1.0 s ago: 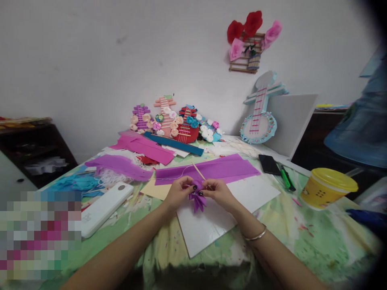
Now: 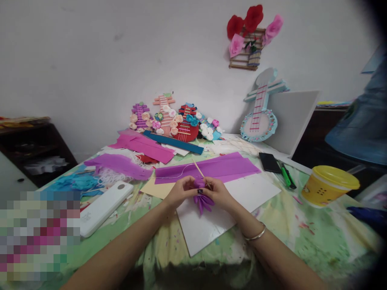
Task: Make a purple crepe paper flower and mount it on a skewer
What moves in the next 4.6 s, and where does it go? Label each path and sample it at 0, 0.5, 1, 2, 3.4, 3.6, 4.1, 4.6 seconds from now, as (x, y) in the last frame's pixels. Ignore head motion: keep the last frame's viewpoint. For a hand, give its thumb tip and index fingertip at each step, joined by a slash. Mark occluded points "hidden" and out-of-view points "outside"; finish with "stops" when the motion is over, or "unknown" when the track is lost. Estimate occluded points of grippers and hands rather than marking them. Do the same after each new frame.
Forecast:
purple crepe paper flower: (202, 197) (200, 195) (201, 195) (198, 199) (193, 200) (194, 200) (195, 200) (198, 201)
left hand: (203, 191)/(200, 185) (199, 186)/(197, 182) (201, 185)/(196, 180) (202, 185)/(197, 186) (198, 184)/(194, 179) (197, 183)/(194, 180) (197, 183)/(193, 181) (199, 187)/(194, 183)
right hand: (197, 190)/(203, 189) (201, 186)/(205, 186) (200, 186)/(203, 186) (197, 191)/(201, 191) (212, 183)/(205, 184) (211, 183)/(205, 184) (210, 183)/(207, 184) (203, 182)/(210, 189)

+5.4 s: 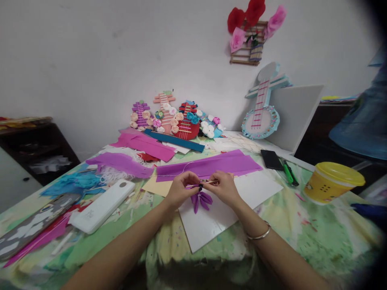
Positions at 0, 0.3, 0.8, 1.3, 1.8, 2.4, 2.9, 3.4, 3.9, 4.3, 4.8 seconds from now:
purple crepe paper flower: (201, 198) (201, 197) (200, 189) (199, 188) (203, 189) (203, 189) (200, 186) (200, 188) (200, 185) stops
left hand: (203, 188)/(198, 183) (202, 187)/(199, 183) (199, 187)/(201, 182) (198, 188)/(202, 184) (201, 187)/(205, 184) (199, 184)/(203, 184) (196, 184)/(200, 184) stops

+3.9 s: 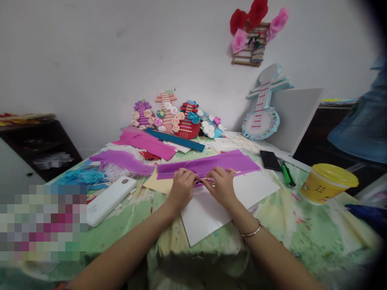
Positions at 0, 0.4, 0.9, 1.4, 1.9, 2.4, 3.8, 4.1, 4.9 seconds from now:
purple crepe paper flower: (199, 183) (200, 183) (200, 183) (200, 181) (202, 162) (202, 140) (203, 130) (204, 130) (206, 128)
wooden skewer: (213, 177) (215, 177) (213, 178) (216, 176) (216, 159) (210, 135) (212, 129) stops
left hand: (196, 179)/(199, 180) (197, 180)/(200, 179) (196, 180)/(200, 178) (197, 178)/(199, 178) (201, 157)/(204, 159) (199, 136)/(202, 137) (203, 130)/(200, 130) (204, 130)/(202, 129) (204, 128)/(205, 129)
right hand: (203, 178)/(208, 180) (204, 177)/(208, 179) (204, 178)/(209, 180) (204, 176)/(208, 178) (206, 158)/(208, 159) (204, 133)/(207, 136) (209, 130)/(211, 133) (209, 129)/(212, 133) (208, 128)/(211, 130)

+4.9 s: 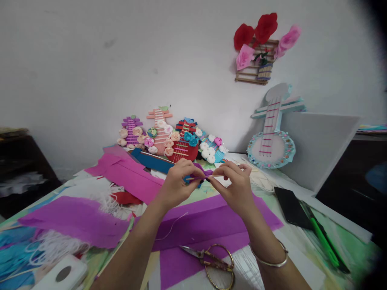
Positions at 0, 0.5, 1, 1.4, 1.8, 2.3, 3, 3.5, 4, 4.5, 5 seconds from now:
purple crepe paper flower: (206, 176) (204, 178) (204, 178) (204, 177) (205, 176) (205, 176) (203, 174) (202, 171) (202, 172) (202, 177) (208, 187)
wooden skewer: (217, 176) (217, 178) (215, 179) (215, 179) (215, 179) (215, 179) (216, 177) (217, 177) (218, 176) (240, 165) (229, 172)
left hand: (204, 178)/(205, 178) (201, 178)/(202, 180) (196, 178)/(200, 180) (196, 178)/(200, 182) (197, 177)/(200, 182) (196, 178)/(201, 183) (202, 175)/(204, 174) (205, 177)/(201, 156) (206, 178)/(201, 161) (205, 183)/(203, 168) (214, 193)/(214, 182)
right hand: (210, 175)/(214, 178) (209, 176)/(211, 180) (208, 178)/(209, 181) (207, 178)/(209, 181) (208, 178)/(211, 181) (207, 179)/(210, 182) (210, 176)/(212, 179) (210, 175)/(214, 180) (214, 174)/(214, 177) (236, 167)/(234, 171) (213, 178)/(218, 179)

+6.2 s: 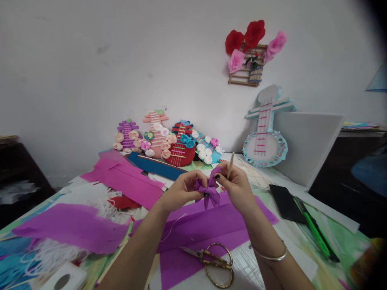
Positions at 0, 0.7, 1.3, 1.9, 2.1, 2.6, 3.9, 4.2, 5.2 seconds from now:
purple crepe paper flower: (210, 190) (207, 187) (207, 192) (203, 187) (204, 192) (201, 192) (200, 195) (201, 196) (201, 188)
wooden skewer: (229, 172) (223, 175) (221, 175) (217, 177) (217, 177) (210, 179) (209, 177) (213, 177) (225, 174)
left hand: (208, 197)/(204, 188) (205, 184)/(204, 174) (207, 186)/(204, 176) (204, 184)/(202, 173) (205, 186)/(204, 174) (205, 186)/(205, 178) (202, 180)/(203, 175) stops
right hand: (213, 174)/(216, 177) (211, 178)/(209, 180) (207, 179)/(209, 175) (205, 186)/(206, 174) (206, 188)/(205, 175) (210, 178)/(207, 181) (208, 176)/(207, 179) (208, 176)/(207, 180) (208, 174)/(212, 177)

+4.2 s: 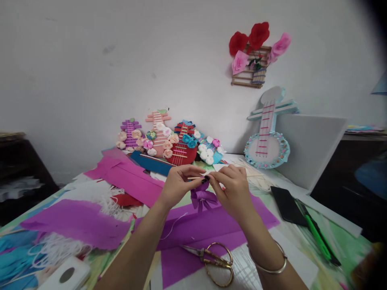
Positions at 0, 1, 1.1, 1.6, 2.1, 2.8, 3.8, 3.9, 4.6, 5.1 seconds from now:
purple crepe paper flower: (203, 196) (203, 188) (203, 188) (204, 185) (202, 180) (202, 189) stops
wooden skewer: (215, 177) (228, 174) (227, 174) (225, 175) (225, 175) (222, 177) (217, 181) stops
left hand: (206, 180)/(205, 172) (206, 179)/(205, 174) (206, 180)/(204, 174) (205, 182)/(206, 175) (204, 183)/(210, 177) (202, 188)/(208, 186) (204, 190)/(206, 188) (203, 190)/(206, 189) (202, 192)/(204, 186) (204, 188)/(200, 187)
right hand: (210, 176)/(209, 180) (210, 174)/(215, 177) (210, 175)/(215, 177) (210, 177)/(215, 180) (210, 179)/(215, 181) (207, 180)/(213, 182) stops

